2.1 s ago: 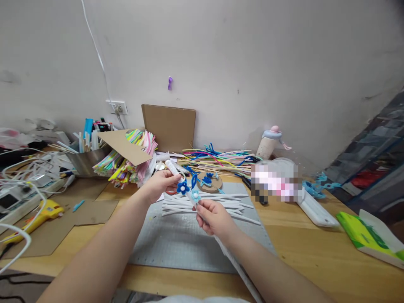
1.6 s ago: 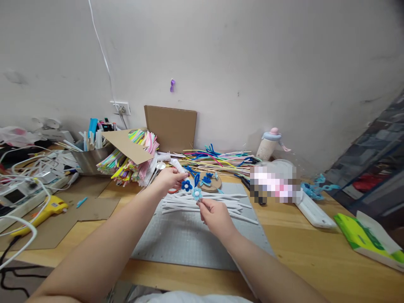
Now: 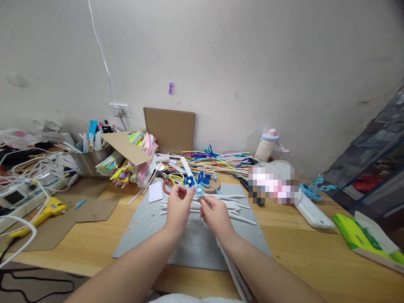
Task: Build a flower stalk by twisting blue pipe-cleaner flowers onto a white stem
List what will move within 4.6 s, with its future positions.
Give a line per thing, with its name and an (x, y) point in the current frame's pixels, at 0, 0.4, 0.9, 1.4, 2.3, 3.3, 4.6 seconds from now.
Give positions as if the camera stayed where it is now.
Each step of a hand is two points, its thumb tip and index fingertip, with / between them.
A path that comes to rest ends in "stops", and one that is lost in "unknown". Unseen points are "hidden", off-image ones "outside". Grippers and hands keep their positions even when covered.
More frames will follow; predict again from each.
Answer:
right hand: (201, 199)/(198, 207) (201, 198)/(197, 204) (201, 199)/(198, 206) (200, 199)/(198, 206) (199, 203)/(197, 203) (204, 199)/(198, 195) (199, 200)/(195, 194)

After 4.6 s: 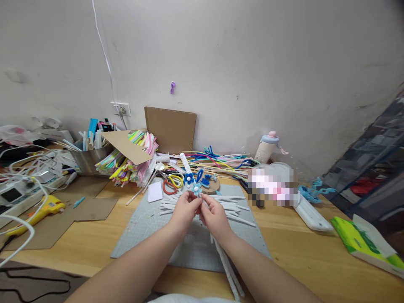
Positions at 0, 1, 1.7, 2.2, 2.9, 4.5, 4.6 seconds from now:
white stem with blue pipe-cleaner flowers: (206, 214) (208, 211) (208, 213) (237, 201) (233, 201) (208, 210) (208, 209)
light blue pipe-cleaner leaf: hidden hidden hidden hidden (208, 158) (195, 186) (195, 185)
left hand: (204, 199)/(198, 199) (200, 196)/(197, 196) (202, 188)/(198, 193) (214, 190)/(216, 192) (216, 163)/(215, 163) (206, 197)/(201, 198) (205, 195)/(204, 199)
right hand: (199, 201)/(195, 195) (202, 196)/(198, 199) (201, 198)/(198, 202) (235, 176)/(232, 179) (231, 178)/(228, 179) (203, 193)/(202, 198) (204, 193)/(202, 195)

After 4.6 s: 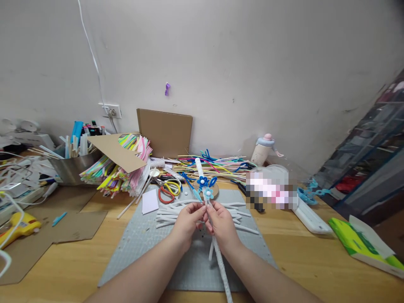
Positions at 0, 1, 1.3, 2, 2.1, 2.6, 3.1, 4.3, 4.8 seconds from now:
white stem with blue pipe-cleaner flowers: (211, 221) (205, 224) (202, 226) (195, 228) (194, 229) (191, 229) (196, 230) (202, 232) (202, 232)
light blue pipe-cleaner leaf: (196, 194) (190, 200) (188, 199) (184, 206) (183, 205) (193, 198) (202, 200) (210, 196) (210, 197)
left hand: (207, 206)/(206, 209) (204, 205)/(203, 211) (201, 203)/(200, 209) (198, 204)/(197, 208) (197, 203)/(196, 208) (198, 202)/(196, 207) (204, 207)/(201, 211) (209, 214)/(207, 213) (210, 215)/(208, 215)
right hand: (206, 203)/(204, 205) (199, 210)/(206, 212) (196, 211)/(203, 218) (187, 203)/(184, 204) (185, 197)/(184, 201) (200, 197)/(196, 199) (205, 204)/(205, 202) (205, 201)/(209, 198) (205, 202)/(208, 199)

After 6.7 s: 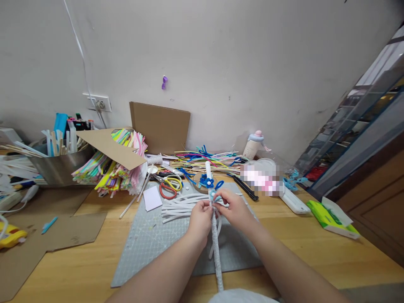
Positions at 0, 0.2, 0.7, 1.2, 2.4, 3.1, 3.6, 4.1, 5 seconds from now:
light blue pipe-cleaner leaf: (218, 199) (217, 199) (213, 197) (210, 197) (206, 195) (207, 197) (210, 200) stops
right hand: (216, 204)/(214, 201) (216, 203)/(214, 202) (213, 199)/(210, 198) (209, 194)/(207, 194) (202, 183)/(198, 184) (206, 198)/(204, 196) (206, 197)/(206, 197) (206, 195)/(206, 196) (205, 199)/(206, 199)

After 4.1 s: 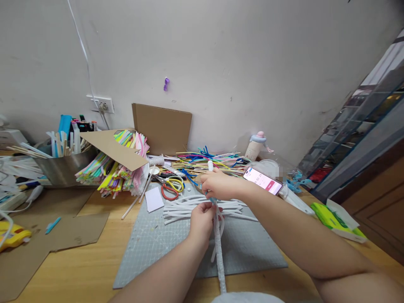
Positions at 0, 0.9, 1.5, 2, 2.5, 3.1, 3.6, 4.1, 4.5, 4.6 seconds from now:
white stem with blue pipe-cleaner flowers: (216, 221) (215, 220) (213, 220) (211, 217) (212, 213) (221, 209) (223, 206) (224, 199) (225, 209) (223, 214)
light blue pipe-cleaner leaf: (212, 201) (210, 203) (204, 192) (201, 188) (206, 186) (227, 183) (234, 195) (243, 205) (249, 221) (253, 230)
left hand: (219, 205)/(217, 207) (219, 206)/(217, 208) (215, 202)/(213, 203) (213, 197)/(210, 197) (216, 194)/(212, 195) (229, 196)/(230, 192) (227, 202)/(231, 196) (224, 202)/(226, 195) (226, 213)/(230, 217) (229, 218)/(232, 223)
right hand: (208, 197)/(208, 197) (206, 201)/(208, 201) (217, 178)/(216, 182) (222, 197)/(218, 199) (229, 202)/(228, 208) (252, 207)/(242, 211) (255, 186)/(247, 193) (256, 226)/(253, 237) unknown

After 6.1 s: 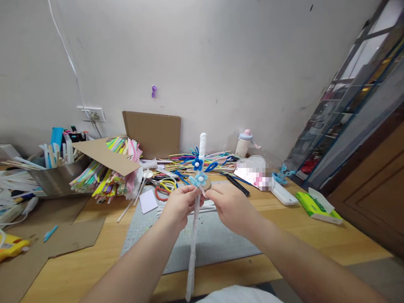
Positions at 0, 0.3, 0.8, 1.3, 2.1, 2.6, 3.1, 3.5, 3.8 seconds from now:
white stem with blue pipe-cleaner flowers: (197, 206) (199, 212) (196, 215) (197, 218) (195, 218) (196, 216) (199, 188) (201, 207) (218, 221)
light blue pipe-cleaner leaf: (193, 181) (191, 187) (189, 188) (189, 189) (189, 191) (188, 190) (199, 200) (212, 213) (228, 228)
left hand: (203, 189)/(202, 192) (201, 196)/(199, 195) (200, 198)/(198, 198) (200, 202)/(199, 202) (199, 199)/(197, 200) (199, 198)/(196, 199) (205, 187)/(207, 187) (207, 204)/(213, 212) (222, 226)/(224, 229)
right hand: (215, 200)/(209, 205) (208, 202)/(206, 208) (193, 192)/(193, 192) (188, 191)/(189, 193) (197, 177)/(196, 179) (206, 202)/(206, 206) (221, 201)/(218, 209) (221, 190)/(224, 199) (224, 198)/(222, 204)

